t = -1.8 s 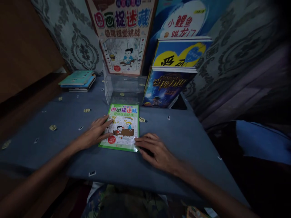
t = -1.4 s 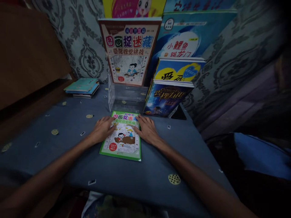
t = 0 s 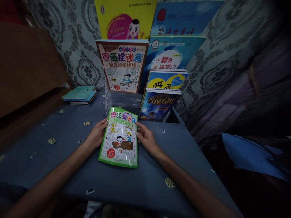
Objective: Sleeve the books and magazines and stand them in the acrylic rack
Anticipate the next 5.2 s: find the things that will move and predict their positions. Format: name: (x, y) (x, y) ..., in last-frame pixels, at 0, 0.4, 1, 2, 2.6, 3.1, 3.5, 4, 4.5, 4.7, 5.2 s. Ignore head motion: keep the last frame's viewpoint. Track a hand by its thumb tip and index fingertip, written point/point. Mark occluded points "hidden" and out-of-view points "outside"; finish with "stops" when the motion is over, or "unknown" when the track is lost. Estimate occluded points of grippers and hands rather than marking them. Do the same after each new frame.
green-bordered picture puzzle book: (121, 136) (123, 131) (126, 124) (127, 122) (127, 121) (126, 121) (125, 121) (124, 121) (124, 111) (122, 98) (121, 41)
left hand: (111, 122)/(112, 119) (112, 114)/(112, 113) (108, 113)/(115, 113) (120, 127)/(115, 116) (120, 127)/(115, 115) (118, 124)/(115, 114) (110, 115)/(116, 113) (113, 116)/(114, 119) (110, 106)/(112, 108) (107, 95)/(110, 97) (96, 41)/(103, 45)
right hand: (135, 132)/(134, 123) (139, 127)/(140, 120) (143, 127)/(142, 119) (139, 129)/(138, 123) (138, 129)/(137, 123) (138, 129)/(137, 122) (139, 129)/(137, 122) (140, 128)/(136, 122) (138, 118)/(135, 111) (137, 106)/(134, 100) (142, 59)/(140, 56)

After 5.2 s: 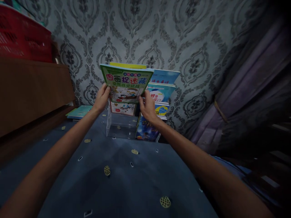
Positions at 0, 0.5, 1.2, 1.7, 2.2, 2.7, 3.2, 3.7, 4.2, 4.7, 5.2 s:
green-bordered picture puzzle book: (126, 86) (125, 90) (124, 94) (124, 95) (124, 98) stops
left hand: (112, 86)/(114, 86) (112, 89)/(115, 87) (111, 93)/(114, 93) (112, 94)/(112, 98) (111, 97)/(110, 99) (111, 97)/(112, 96) (111, 96)/(113, 94) (111, 97)/(112, 96) (111, 97)/(112, 96) (112, 97)/(112, 96) (113, 91)/(112, 85)
right hand: (138, 97)/(137, 94) (138, 100)/(138, 99) (137, 102)/(135, 97) unknown

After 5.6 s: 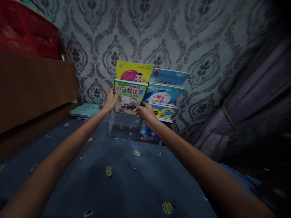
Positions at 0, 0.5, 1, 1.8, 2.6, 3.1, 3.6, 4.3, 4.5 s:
teal Journey to the West book: (86, 110) (86, 110) (88, 109) (89, 110) (88, 120) (88, 126) (90, 136) (91, 147) (94, 153)
left hand: (117, 92)/(117, 88) (105, 121)/(106, 118) (94, 117)/(91, 110) (88, 118)/(91, 116) (86, 130)/(90, 122) (88, 136)/(92, 130) (90, 128)/(88, 125) (90, 133)/(89, 129) (93, 137)/(93, 133)
right hand: (137, 108)/(139, 100) (122, 151)/(119, 150) (125, 157)/(120, 157) stops

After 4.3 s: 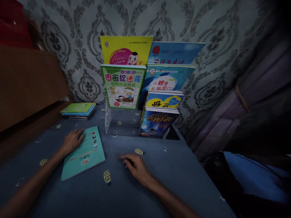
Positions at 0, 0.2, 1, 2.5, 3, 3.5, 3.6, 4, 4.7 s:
teal Journey to the West book: (85, 151) (87, 159) (108, 176) (134, 167) (134, 167) (133, 168) (125, 174) (127, 177) (142, 176)
left hand: (83, 134)/(83, 129) (87, 138)/(87, 133) (103, 150)/(104, 143) (120, 142)/(124, 134) (119, 142)/(124, 133) (125, 143)/(125, 142) (125, 144)/(126, 143) (134, 158)/(132, 155) (143, 175)/(141, 168)
right hand: (125, 160)/(118, 159) (126, 159)/(119, 158) (125, 162)/(120, 158) (129, 151)/(124, 144) (127, 149)/(125, 141) (142, 149)/(139, 143) (143, 156)/(140, 152) (147, 166)/(146, 174) (154, 167)/(145, 158)

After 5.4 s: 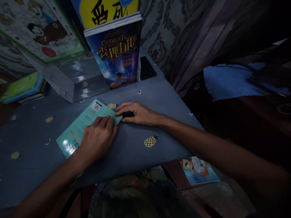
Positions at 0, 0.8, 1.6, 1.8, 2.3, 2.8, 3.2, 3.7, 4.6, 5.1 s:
teal Journey to the West book: (89, 133) (88, 133) (88, 134) (88, 133) (90, 136) (92, 124) (89, 123) (88, 124) stops
left hand: (115, 125)/(113, 121) (113, 124)/(113, 121) (113, 127)/(115, 121) (113, 128)/(115, 121) (82, 128)/(84, 119) (81, 126)/(79, 120) (106, 149)/(106, 135) (104, 147)/(108, 138) stops
right hand: (121, 120)/(113, 117) (121, 119)/(112, 116) (123, 122)/(117, 123) (123, 124)/(120, 122) (114, 126)/(112, 119) (104, 104)/(102, 99) (105, 109)/(101, 105) (111, 135)/(99, 134) (111, 139)/(104, 141) (115, 146)/(107, 148)

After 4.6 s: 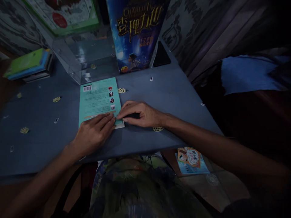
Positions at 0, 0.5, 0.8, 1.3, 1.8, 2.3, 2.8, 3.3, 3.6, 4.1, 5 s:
teal Journey to the West book: (100, 104) (100, 105) (98, 105) (98, 106) (95, 108) (95, 108) (101, 124) (105, 146) (80, 125) (96, 88) (111, 109)
left hand: (112, 126)/(117, 121) (113, 127)/(118, 121) (114, 128)/(116, 120) (90, 121)/(95, 107) (102, 140)/(107, 129) (84, 140)/(86, 126) (93, 166)/(82, 142) (79, 182)/(80, 173) (14, 138)/(35, 115) (53, 83)/(74, 81) (92, 97)/(94, 92)
right hand: (123, 119)/(116, 121) (126, 127)/(118, 128) (124, 131)/(118, 130) (125, 127)/(119, 128) (124, 129)/(118, 129) (122, 130)/(114, 125) (129, 158)/(114, 139) (145, 165)/(125, 161) (132, 124)/(111, 115) (116, 85)/(118, 90) (108, 98)/(105, 92)

